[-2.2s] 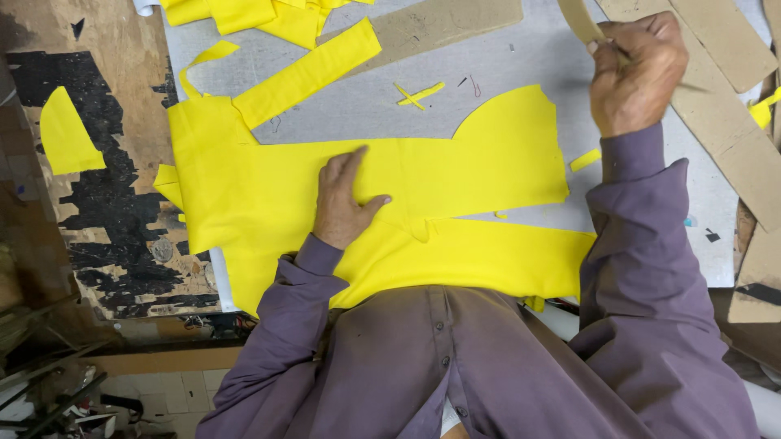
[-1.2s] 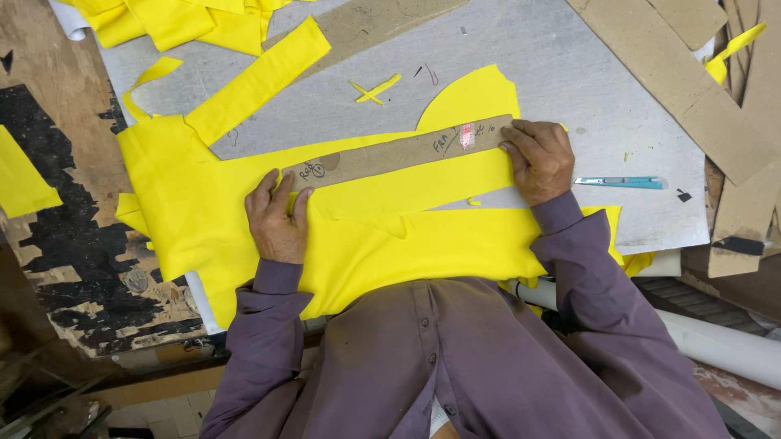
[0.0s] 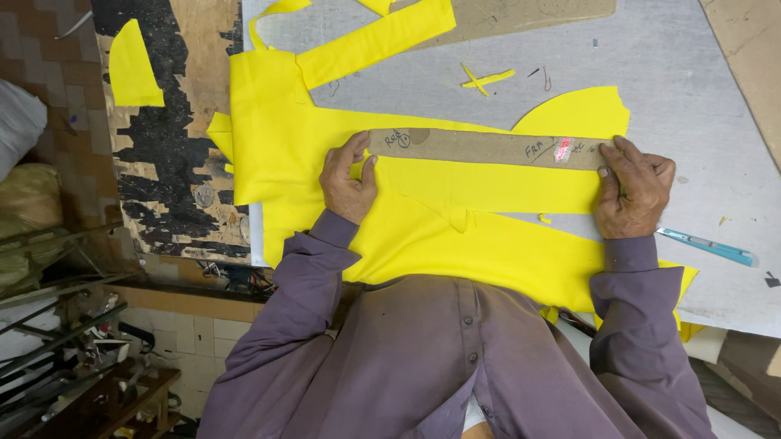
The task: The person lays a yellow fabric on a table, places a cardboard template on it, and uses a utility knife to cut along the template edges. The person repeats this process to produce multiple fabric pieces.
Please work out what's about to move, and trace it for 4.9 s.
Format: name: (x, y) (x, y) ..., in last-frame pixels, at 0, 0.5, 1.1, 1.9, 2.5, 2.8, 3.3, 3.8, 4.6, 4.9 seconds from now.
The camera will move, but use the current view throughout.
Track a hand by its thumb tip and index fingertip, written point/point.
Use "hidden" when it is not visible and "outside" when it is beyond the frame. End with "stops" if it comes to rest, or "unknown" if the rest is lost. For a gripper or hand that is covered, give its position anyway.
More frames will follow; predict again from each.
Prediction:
blue utility knife: (710, 246) (710, 246) (676, 238) (304, 60) (297, 17) (320, 73) (377, 156) (543, 149) (706, 158) (698, 153)
left hand: (372, 159)/(365, 133) (374, 157)/(370, 138) (457, 212)/(431, 160) (459, 207)/(430, 148) (460, 207)/(430, 147) (411, 189)/(401, 156) (396, 140)/(420, 136) (413, 131)/(431, 136) (575, 164)/(603, 148) (584, 166)/(617, 145)
right hand: (605, 172)/(603, 152) (609, 168)/(608, 149) (694, 250)/(692, 237) (391, 113)/(361, 124) (386, 83)/(367, 86) (415, 90)/(392, 81) (394, 161)/(374, 147) (520, 175)/(500, 155) (659, 184)/(674, 164) (633, 160)/(644, 140)

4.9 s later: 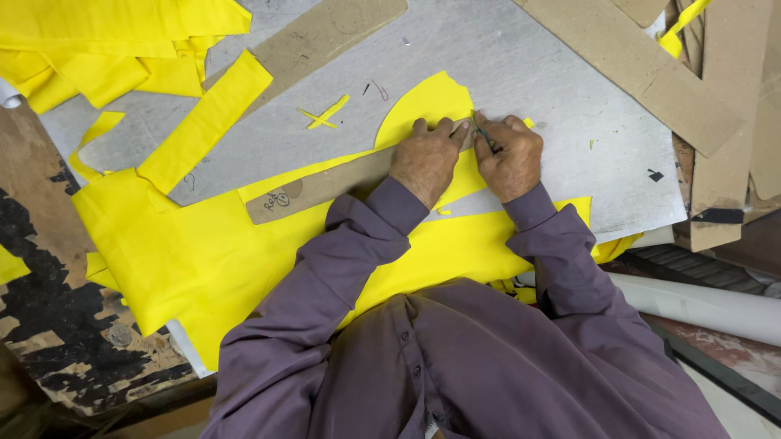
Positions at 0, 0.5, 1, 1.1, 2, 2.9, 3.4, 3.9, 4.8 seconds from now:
cardboard strip template with pink label: (360, 172) (360, 172) (360, 172) (360, 172) (360, 172) (383, 175) (368, 157) (371, 174) (376, 201)
blue utility knife: (488, 137) (506, 159) (285, 185) (268, 190) (439, 136) (447, 143) (485, 126) outside (477, 149)
large irregular yellow fabric piece: (195, 250) (195, 250) (195, 250) (195, 250) (195, 250) (195, 250) (195, 250) (195, 250) (156, 235)
long yellow fabric strip: hidden hidden hidden hidden hidden (343, 179) (319, 170) (187, 108) (222, 51)
left hand: (446, 155)/(463, 124) (433, 168)/(445, 138) (273, 218)/(263, 206) (272, 217)/(262, 206) (279, 215)/(270, 202) (274, 224)/(268, 214) (248, 191)/(229, 195) (208, 98)/(189, 105) (253, 254)/(256, 242)
right hand: (480, 134)/(478, 115) (504, 166)/(491, 146) (288, 191)/(273, 189) (267, 195)/(253, 194) (417, 143)/(398, 137) (443, 163)/(435, 130) (462, 149)/(452, 129) outside (477, 155)/(475, 145)

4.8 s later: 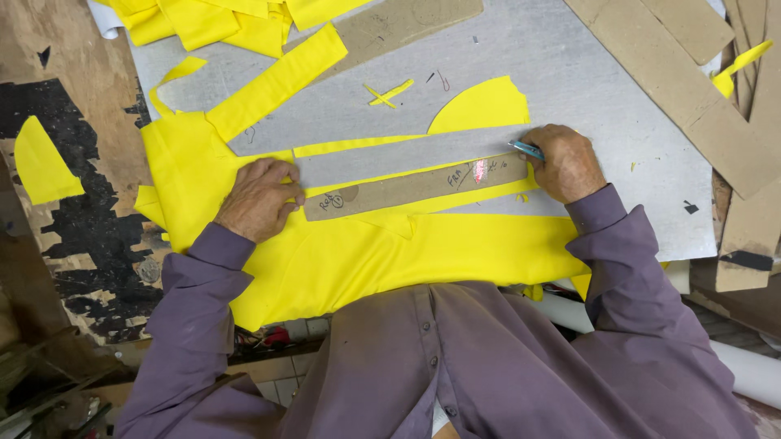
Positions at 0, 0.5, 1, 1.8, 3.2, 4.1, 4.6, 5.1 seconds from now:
cardboard strip template with pink label: (417, 187) (417, 187) (417, 187) (459, 148) stops
blue utility knife: (527, 149) (568, 144) (617, 107) (565, 155) (347, 92) (393, 157) (428, 159) (563, 132)
large irregular yellow fabric piece: (207, 177) (258, 195) (273, 176) (258, 165) stops
left hand: (294, 212)/(299, 201) (245, 167)/(242, 158) (260, 134)/(259, 128) (355, 183)/(360, 162) (430, 197)/(403, 159) (330, 167)/(357, 154) (345, 159)/(375, 159) (425, 149)/(454, 138)
right hand: (526, 154)/(526, 144) (538, 152)/(548, 133) (579, 119)/(590, 105) (564, 148)/(564, 129) (370, 151)/(340, 156) (378, 173)/(353, 166) (413, 173)/(391, 162) (537, 153)/(515, 143)

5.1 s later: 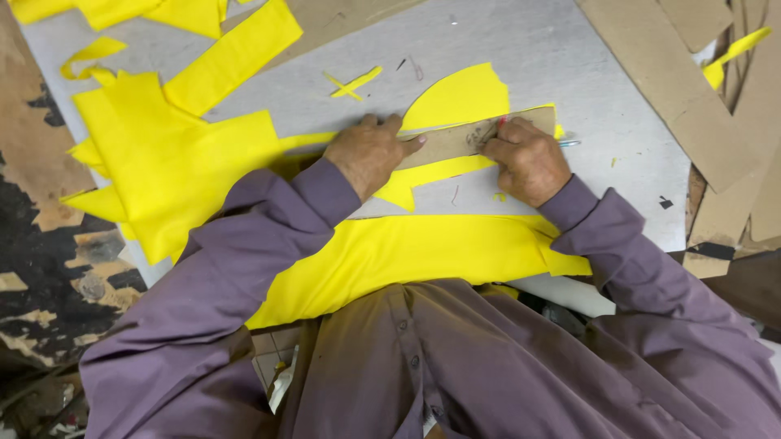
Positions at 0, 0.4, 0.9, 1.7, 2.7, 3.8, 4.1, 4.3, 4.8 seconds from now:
blue utility knife: (537, 143) (623, 141) (560, 141) (634, 176) stops
large irregular yellow fabric piece: (195, 165) (195, 165) (195, 165) (195, 165) (225, 176) (240, 161) stops
long yellow fabric strip: hidden hidden hidden (457, 132) outside outside outside outside outside
left hand: (389, 156)/(421, 142) (419, 155)/(437, 141) (475, 154)/(499, 130) (328, 202)/(273, 159) (226, 81)/(194, 47) (225, 19)/outside outside outside outside
right hand: (509, 161)/(486, 151) (613, 147)/(613, 128) (558, 146)/(559, 128) (569, 108)/(579, 111) outside outside unknown

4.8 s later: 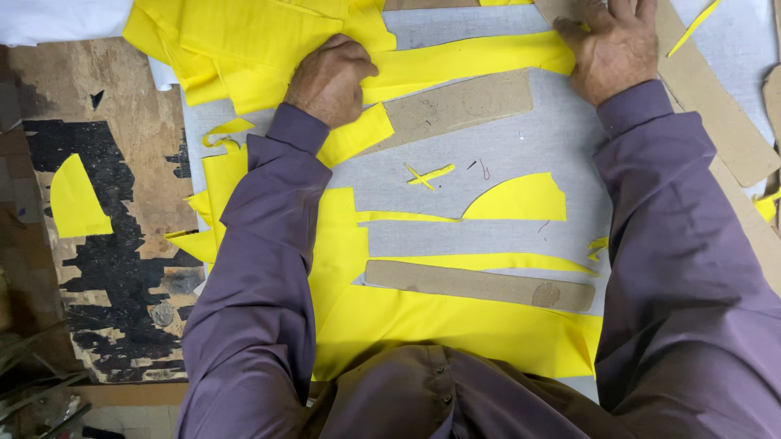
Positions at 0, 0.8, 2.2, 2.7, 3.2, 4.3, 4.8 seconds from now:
large irregular yellow fabric piece: (336, 238) (336, 238) (290, 262) (294, 224) (291, 189) (480, 261) (529, 380)
long yellow fabric strip: (470, 65) (469, 79) (389, 122) hidden hidden hidden hidden
long yellow fabric strip: (470, 55) (468, 75) (383, 113) hidden hidden hidden hidden
left hand: (367, 75)/(380, 64) (441, 94)/(432, 72) (321, 165)/(314, 151) (300, 130)/(281, 104) (348, 288)/(327, 251) (334, 240)/(294, 211) (278, 298)/(282, 307)
right hand: (575, 38)/(566, 9) (486, 86)/(485, 63) (435, 86)/(440, 80) unknown

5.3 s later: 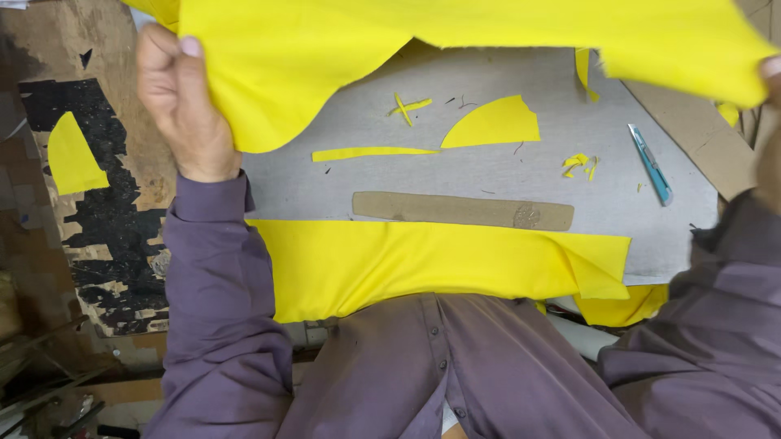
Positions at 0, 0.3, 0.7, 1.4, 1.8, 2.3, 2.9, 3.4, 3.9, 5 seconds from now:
cardboard strip template with pink label: (463, 210) (463, 210) (463, 210) (463, 210) (463, 210) (499, 217) (467, 180) (434, 142) (422, 135) (416, 125)
large irregular yellow fabric piece: (451, 22) (461, 59) (459, 60) (433, 87) (407, 129) (408, 135) (385, 162) stops
curved yellow fabric scrap: (497, 124) (497, 124) (458, 136) hidden hidden hidden hidden hidden hidden hidden
left hand: (186, 39)/(197, 70) (302, 120)/(293, 135) (318, 147)/(310, 131) (284, 172)/(282, 156) (282, 227)/(279, 210) (285, 225)/(272, 201) (275, 262)/(254, 229) (323, 217)/(272, 167) (322, 165)/(315, 140) (306, 160)/(287, 106)
right hand: (719, 106)/(755, 58) (506, 150)/(495, 132) (451, 134)/(450, 126) (556, 182)/(558, 166) (532, 230)/(558, 194) (595, 233)/(589, 222) (722, 211)/(723, 199) (539, 110)/(537, 99) (497, 131)/(511, 89) (520, 117)/(509, 87)

